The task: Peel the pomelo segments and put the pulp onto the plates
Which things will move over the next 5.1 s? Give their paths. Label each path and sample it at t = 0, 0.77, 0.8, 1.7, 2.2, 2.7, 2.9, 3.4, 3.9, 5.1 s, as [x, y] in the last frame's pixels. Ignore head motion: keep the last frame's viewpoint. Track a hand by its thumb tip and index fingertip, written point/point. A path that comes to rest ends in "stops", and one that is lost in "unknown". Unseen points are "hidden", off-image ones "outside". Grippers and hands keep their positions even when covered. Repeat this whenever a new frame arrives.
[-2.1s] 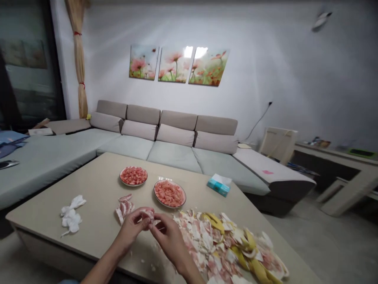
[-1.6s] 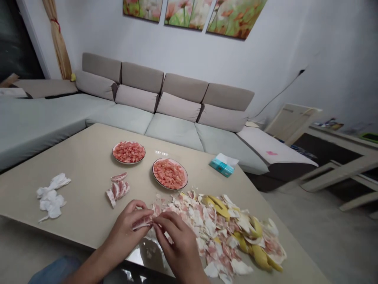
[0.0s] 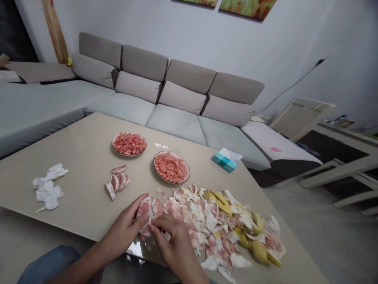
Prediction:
pink pomelo segment: [145, 213] [144, 217] [144, 217] [145, 235] [146, 223] [147, 221] [146, 216] [144, 217] [150, 217] [151, 216]
left hand: [149, 211]/[149, 195] [151, 214]/[152, 207] [151, 215]/[152, 208] [156, 236]/[161, 230] [149, 232]/[151, 220] [152, 230]/[152, 216] [153, 225]/[148, 211] [146, 220]/[148, 216] [140, 226]/[157, 215] [156, 222]/[150, 216]
right hand: [152, 226]/[147, 232] [183, 209]/[180, 206] [180, 210]/[176, 206] [179, 219]/[180, 231] [194, 211]/[190, 215] [162, 230]/[158, 219] [165, 225]/[159, 215] [168, 223]/[163, 225] [160, 226]/[154, 224] [166, 224]/[169, 230]

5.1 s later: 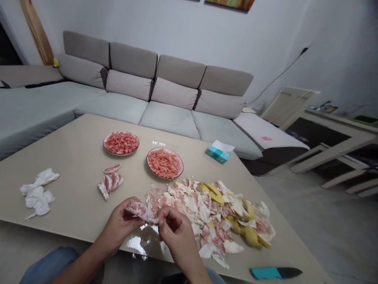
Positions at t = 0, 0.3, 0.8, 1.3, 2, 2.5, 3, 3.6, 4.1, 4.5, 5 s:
pink pomelo segment: [142, 212] [135, 204] [137, 215] [145, 215] [144, 226] [139, 215] [141, 215] [139, 211] [140, 209] [145, 210] [147, 213]
left hand: [146, 218]/[141, 212] [138, 207]/[135, 204] [140, 218]/[145, 202] [150, 229]/[152, 209] [146, 236]/[158, 205] [144, 221]/[151, 198] [139, 201]/[150, 195] [135, 198]/[145, 186] [136, 200]/[143, 186] [147, 211]/[149, 197] [152, 219]/[154, 201]
right hand: [156, 218]/[160, 224] [182, 204]/[182, 215] [193, 202]/[191, 207] [157, 218]/[151, 212] [176, 208]/[176, 218] [186, 201]/[181, 196] [151, 214]/[149, 217] [159, 214]/[156, 223] [194, 202]/[190, 199] [161, 211]/[155, 206] [158, 216]/[152, 216]

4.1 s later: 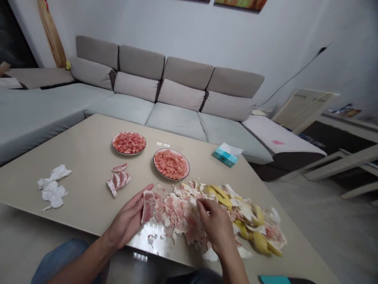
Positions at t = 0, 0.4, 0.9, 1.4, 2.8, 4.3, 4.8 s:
pink pomelo segment: [148, 207] [153, 208] [155, 212] [156, 217] [155, 214] [152, 213] [144, 205]
left hand: [145, 198]/[151, 185] [155, 209]/[157, 196] [159, 217]/[162, 200] [160, 224]/[166, 205] [161, 216]/[163, 204] [157, 211]/[160, 201] [148, 202]/[152, 193]
right hand: [201, 203]/[197, 200] [169, 210]/[164, 205] [167, 215]/[160, 214] [169, 221]/[170, 228] [171, 206]/[170, 217] [174, 207]/[176, 212] [204, 199]/[202, 195]

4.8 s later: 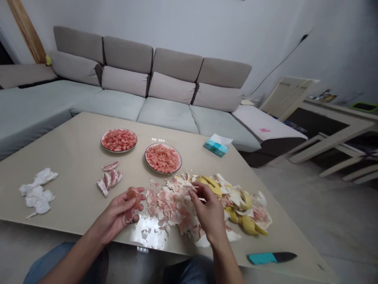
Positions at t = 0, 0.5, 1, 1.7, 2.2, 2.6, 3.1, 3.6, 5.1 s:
pink pomelo segment: [133, 202] [141, 212] [141, 219] [142, 221] [139, 213] [137, 201] [145, 211] [146, 215] [146, 221]
left hand: [137, 199]/[142, 190] [150, 218]/[149, 210] [152, 225]/[153, 220] [151, 229]/[151, 223] [148, 219]/[147, 212] [146, 205]/[144, 199] [151, 219]/[150, 208] [152, 224]/[149, 210] [151, 227]/[153, 224]
right hand: [193, 190]/[192, 186] [184, 194]/[180, 193] [152, 219]/[151, 219] [158, 208]/[154, 217] [161, 200]/[157, 208] [165, 157]/[165, 157] [158, 209]/[154, 215] [162, 220]/[155, 225] [157, 222]/[151, 224]

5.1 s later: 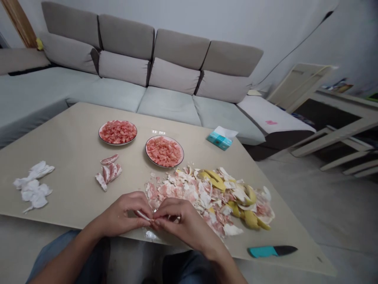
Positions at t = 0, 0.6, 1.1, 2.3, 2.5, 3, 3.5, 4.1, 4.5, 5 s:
pink pomelo segment: [146, 218] [144, 211] [148, 207] [135, 193] [135, 192] [143, 199] [145, 202] [145, 207] stops
left hand: [151, 224]/[153, 221] [148, 217]/[149, 218] [151, 211]/[155, 205] [136, 196]/[139, 195] [138, 194]/[140, 193] [151, 203]/[149, 198] [152, 208]/[151, 204] [154, 213]/[151, 211] stops
right hand: [157, 220]/[151, 221] [161, 201]/[162, 205] [160, 196]/[161, 204] [178, 190]/[172, 190] [178, 195]/[175, 199] [176, 194]/[172, 196] [156, 206]/[154, 197] [153, 208]/[154, 210] [152, 212]/[153, 209] [157, 207]/[156, 207]

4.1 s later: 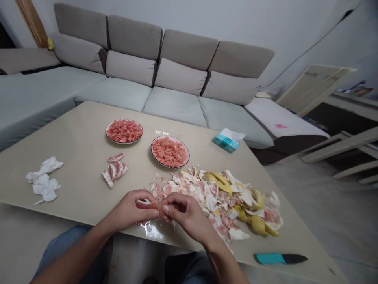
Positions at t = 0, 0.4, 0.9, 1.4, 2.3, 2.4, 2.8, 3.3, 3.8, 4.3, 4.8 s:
pink pomelo segment: [152, 206] [151, 205] [152, 205] [150, 200] [148, 199] [147, 199] [144, 195] [153, 195] [151, 202] [150, 201] [150, 198]
left hand: [161, 212]/[158, 210] [160, 213]/[157, 209] [159, 213]/[157, 209] [155, 205]/[155, 200] [154, 203]/[153, 199] [153, 203]/[152, 199] [152, 199]/[152, 197] [155, 196]/[160, 191] [156, 199]/[155, 208] [156, 201]/[154, 209] [156, 197]/[154, 206]
right hand: [161, 207]/[161, 209] [159, 211]/[160, 208] [165, 207]/[163, 206] [162, 206]/[161, 192] [165, 197]/[162, 192] [169, 195]/[166, 191] [187, 188]/[180, 183] [171, 190]/[168, 187] [156, 204]/[157, 192] [157, 202]/[157, 195] [159, 194]/[156, 190]

